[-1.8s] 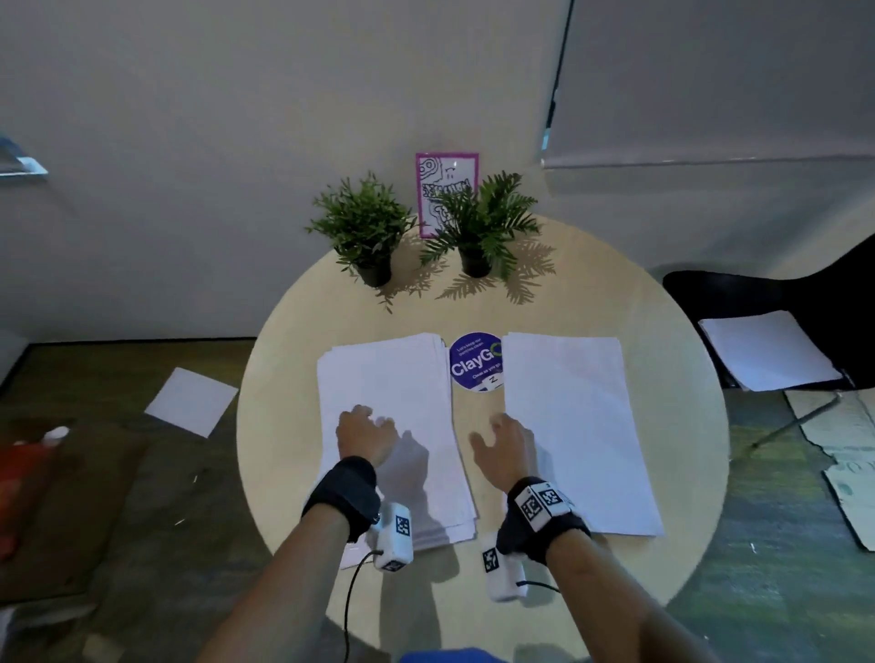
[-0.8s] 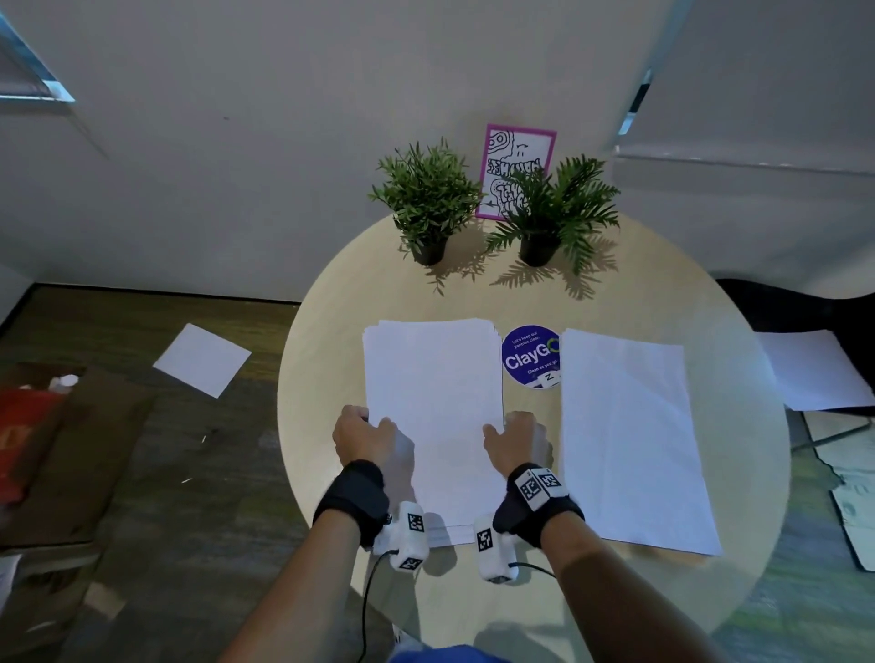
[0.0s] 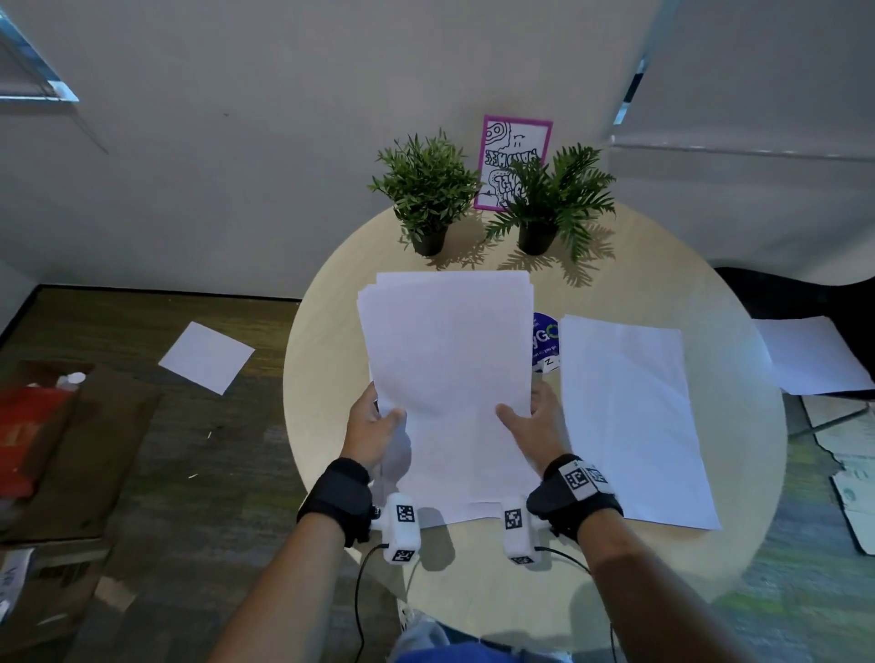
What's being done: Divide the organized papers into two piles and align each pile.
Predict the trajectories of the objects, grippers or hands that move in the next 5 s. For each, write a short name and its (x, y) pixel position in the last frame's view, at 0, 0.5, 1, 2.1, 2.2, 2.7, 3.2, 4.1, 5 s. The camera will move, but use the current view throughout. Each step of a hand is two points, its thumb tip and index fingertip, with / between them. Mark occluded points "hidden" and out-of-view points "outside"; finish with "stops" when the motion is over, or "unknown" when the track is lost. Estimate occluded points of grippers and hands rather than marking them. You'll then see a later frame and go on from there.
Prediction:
sheaf of white paper: (450, 390) (533, 440) (571, 512) (584, 514) (591, 522) (617, 538) (520, 486) (662, 420) (662, 420)
sheaf of white paper: hidden hidden hidden hidden hidden hidden hidden (484, 517) (597, 527)
left hand: (401, 414)/(407, 387) (453, 477)/(449, 443) (517, 561)/(487, 505) (511, 549)/(495, 511) (524, 559)/(497, 513) (553, 542)/(532, 499) (453, 449)/(452, 431) (451, 502)/(419, 471) (516, 554)/(504, 517)
right hand: (497, 407)/(515, 388) (598, 493)/(598, 472) (626, 567)/(643, 545) (641, 570)/(646, 558) (626, 576)/(633, 562) (680, 572)/(699, 539) (605, 463)/(605, 433) (518, 438)/(540, 413) (644, 543)/(652, 522)

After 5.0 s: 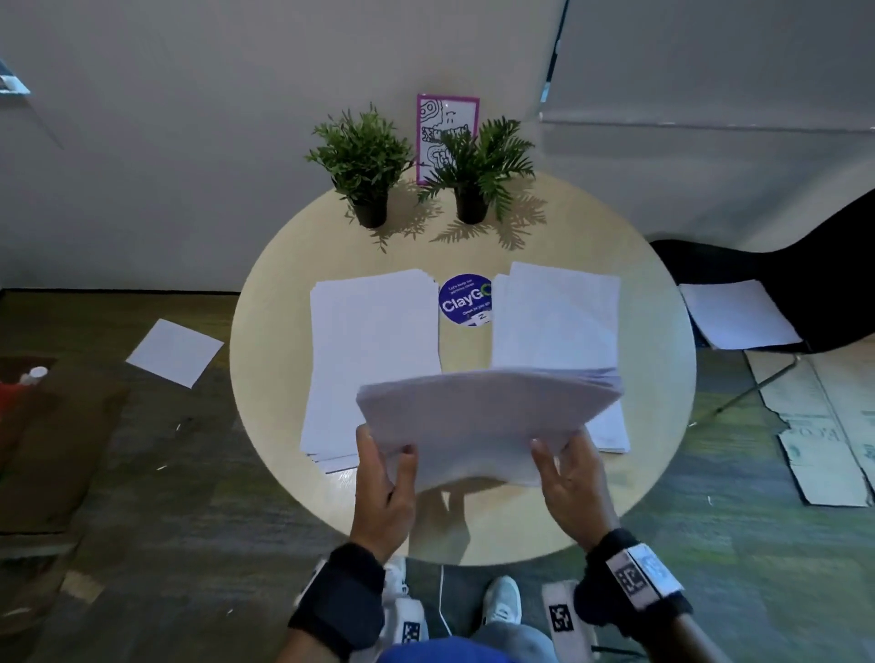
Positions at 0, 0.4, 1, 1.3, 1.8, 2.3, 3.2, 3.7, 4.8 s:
sheaf of white paper: (485, 421) (544, 363) (563, 351) (561, 351) (566, 350) (566, 348) (558, 366) (548, 367) hidden
left hand: (412, 446)/(395, 408) (476, 363)/(476, 359) (517, 346)/(512, 330) (516, 346)/(511, 330) (515, 346)/(512, 332) (521, 336)/(518, 320) (514, 357)/(509, 343) (522, 348)/(491, 332) (526, 353)/(516, 344)
right hand: (534, 439)/(538, 418) (592, 385)/(600, 366) (610, 360)/(617, 350) (606, 358)/(610, 349) (607, 358)/(614, 349) (608, 360)/(614, 352) (606, 374)/(613, 366) (586, 366)/(611, 369) (572, 366)/(620, 364)

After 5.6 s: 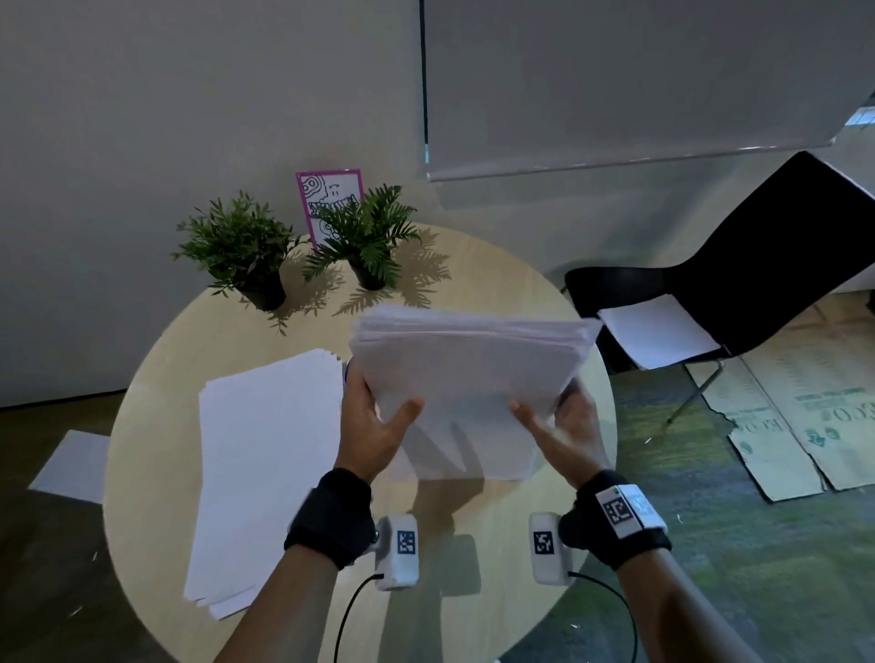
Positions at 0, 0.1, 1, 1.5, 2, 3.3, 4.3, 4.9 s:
thick stack of white paper: (469, 390) (470, 394) (469, 378) (454, 401) (454, 424) (447, 421) stops
sheaf of white paper: (265, 465) (265, 465) (265, 465) (265, 465) (265, 465) (260, 469) (286, 454) (370, 555)
left hand: (421, 396)/(386, 348) (424, 395)/(383, 348) (416, 394)/(388, 366) (400, 407)/(409, 401) (414, 428)/(405, 430) (211, 488)/(209, 486) (226, 520)/(222, 476) (324, 610)/(286, 568)
right hand: (513, 404)/(532, 373) (511, 409)/(528, 380) (513, 402)/(530, 378) (508, 389)/(520, 366) (509, 412)/(521, 398) (326, 453)/(347, 443) (361, 465)/(361, 447) (442, 574)/(453, 533)

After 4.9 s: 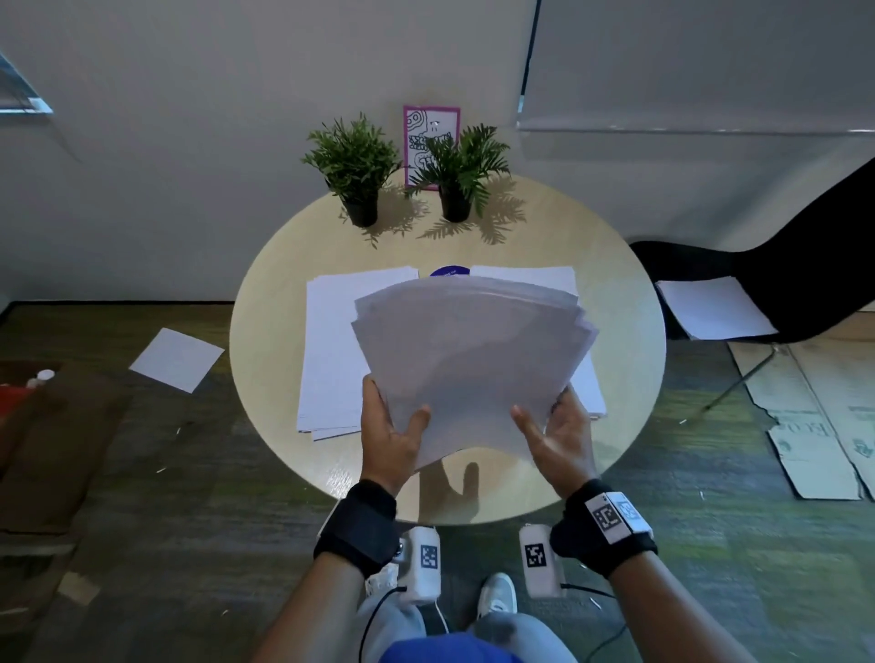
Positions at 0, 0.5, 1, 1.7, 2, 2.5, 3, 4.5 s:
sheaf of white paper: (472, 366) (469, 382) (476, 384) (485, 366) (481, 389) (496, 364) (530, 329) (528, 339)
left hand: (426, 409)/(400, 377) (406, 391)/(382, 360) (418, 393)/(399, 369) (423, 361)/(409, 333) (427, 400)/(403, 367) (424, 389)/(429, 379) (465, 335)/(470, 329) (482, 340)/(476, 334)
right hand: (514, 409)/(528, 379) (524, 398)/(533, 389) (527, 401)/(535, 393) (531, 383)/(536, 366) (525, 420)/(540, 398) (541, 401)/(551, 381) (575, 330)/(599, 309) (582, 338)/(591, 323)

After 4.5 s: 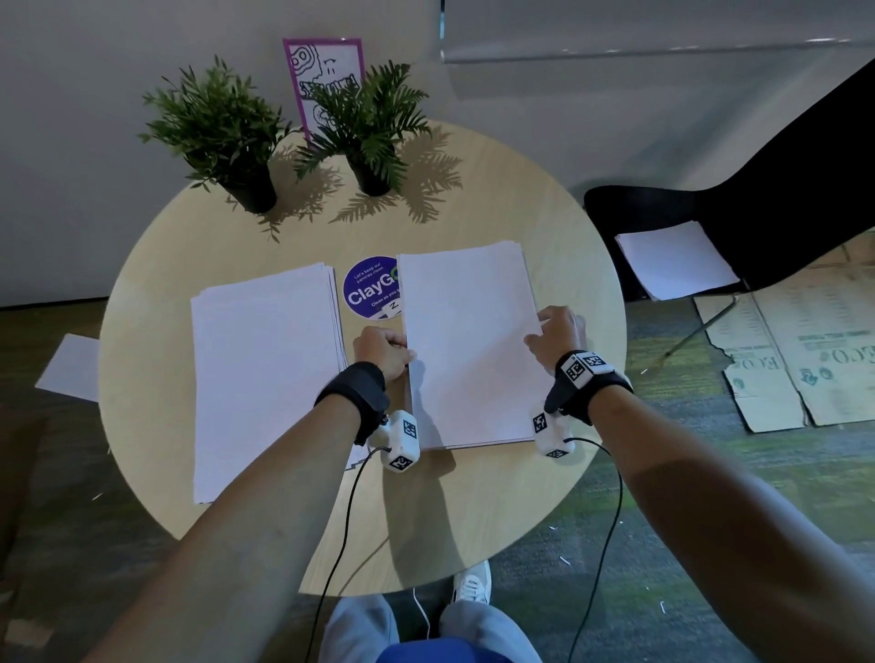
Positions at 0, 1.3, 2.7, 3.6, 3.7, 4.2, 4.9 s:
sheaf of white paper: (470, 344) (495, 344) (495, 344) (495, 344) (495, 344) (495, 344) hidden
sheaf of white paper: (267, 372) (276, 376) (300, 417) (298, 469) (295, 465) (350, 419) (468, 341)
left hand: (415, 354)/(408, 346) (215, 397)/(208, 398) (202, 482)/(162, 454) (208, 547)/(165, 511) (199, 536)/(153, 497) (268, 454)/(261, 460) (411, 351)/(412, 334)
right hand: (532, 338)/(542, 317) (323, 374)/(348, 371) (375, 439)/(376, 412) (374, 480)/(370, 462) (372, 473)/(370, 464) (411, 419)/(419, 398) (520, 332)/(533, 309)

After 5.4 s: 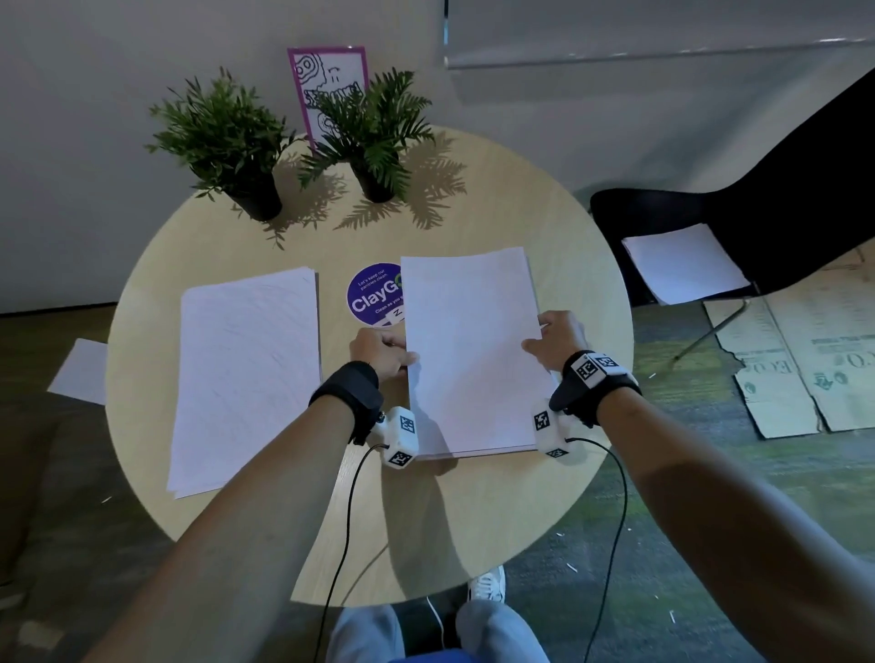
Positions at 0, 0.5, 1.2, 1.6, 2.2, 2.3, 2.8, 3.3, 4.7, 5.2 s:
paper stack with faint scribbles: (246, 376) (246, 376) (246, 376) (246, 376) (246, 376) (246, 376) (246, 376) (253, 378) (234, 313) (272, 317)
left hand: (416, 358)/(411, 350) (416, 360)/(413, 356) (310, 356)/(296, 358) (209, 399)/(168, 399) (214, 398)/(183, 399) (215, 394)/(168, 397) (217, 393)/(184, 390) (214, 394)/(206, 388) (191, 348)/(163, 347) (233, 362)/(221, 365)
right hand: (525, 342)/(541, 320) (527, 345)/(537, 324) (402, 347)/(415, 339) (289, 385)/(325, 374) (292, 384)/(322, 390) (295, 387)/(314, 396) (289, 394)/(320, 392) (300, 391)/(333, 377) (295, 324)/(302, 319) (326, 358)/(342, 320)

